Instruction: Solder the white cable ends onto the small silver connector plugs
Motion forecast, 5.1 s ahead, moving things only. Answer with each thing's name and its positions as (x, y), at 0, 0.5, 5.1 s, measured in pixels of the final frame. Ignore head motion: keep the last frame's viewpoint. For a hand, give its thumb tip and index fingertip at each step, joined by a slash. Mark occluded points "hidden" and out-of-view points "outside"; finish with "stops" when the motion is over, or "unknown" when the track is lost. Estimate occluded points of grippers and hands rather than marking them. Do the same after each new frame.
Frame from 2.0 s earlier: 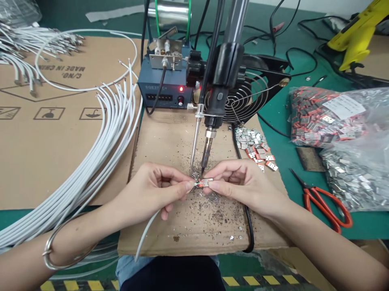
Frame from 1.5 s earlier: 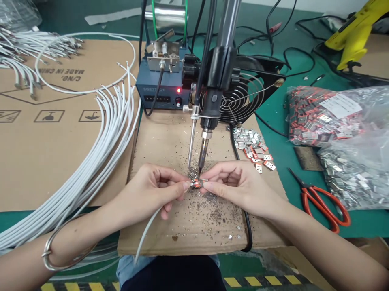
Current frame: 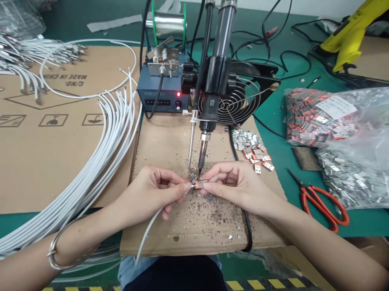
white cable: (151, 222) (150, 234) hidden
silver and orange connector plug: (201, 184) (205, 196) hidden
left hand: (193, 188)/(191, 196) (199, 201)/(194, 212) (154, 111)/(153, 118)
right hand: (199, 188)/(199, 186) (205, 204)/(206, 198) (199, 284)/(185, 251)

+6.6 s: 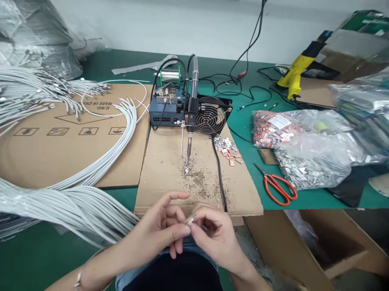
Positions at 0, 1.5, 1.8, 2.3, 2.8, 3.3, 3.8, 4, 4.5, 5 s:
white cable: (189, 222) (183, 220) (188, 226) (187, 220) (192, 225) (193, 227) (191, 220) (192, 222) (193, 224) (193, 215)
left hand: (190, 228)/(191, 206) (182, 223)/(187, 232) (185, 228)/(188, 242) (188, 220)/(188, 233) (189, 223)/(192, 233) (191, 224)/(194, 233) (191, 222)/(193, 230) (191, 224)/(194, 232) (192, 225)/(195, 235) (192, 217)/(194, 227)
right hand: (187, 226)/(188, 229) (187, 220)/(186, 221) (192, 229)/(189, 234) (191, 222)/(187, 221) (196, 226)/(189, 230) (193, 229)/(188, 231) (195, 224)/(190, 227) (196, 225)/(187, 226) (196, 225)/(188, 231) (196, 212)/(192, 217)

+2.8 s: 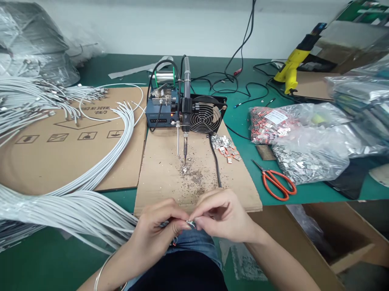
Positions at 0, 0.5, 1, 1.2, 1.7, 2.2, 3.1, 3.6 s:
white cable: (190, 223) (191, 224) (189, 218) (190, 219) (191, 222) (191, 213) (189, 220) (186, 212)
left hand: (187, 221)/(190, 231) (190, 222)/(192, 230) (189, 219)/(191, 228) (189, 222)/(192, 229) (190, 223)/(194, 232) (190, 215)/(193, 224) (191, 227)/(191, 234) (191, 218)/(189, 221)
right hand: (193, 224)/(187, 228) (191, 227)/(186, 228) (193, 222)/(188, 225) (193, 222)/(185, 223) (193, 223)/(186, 228) (193, 209)/(190, 215) (196, 215)/(207, 220) (187, 214)/(191, 217)

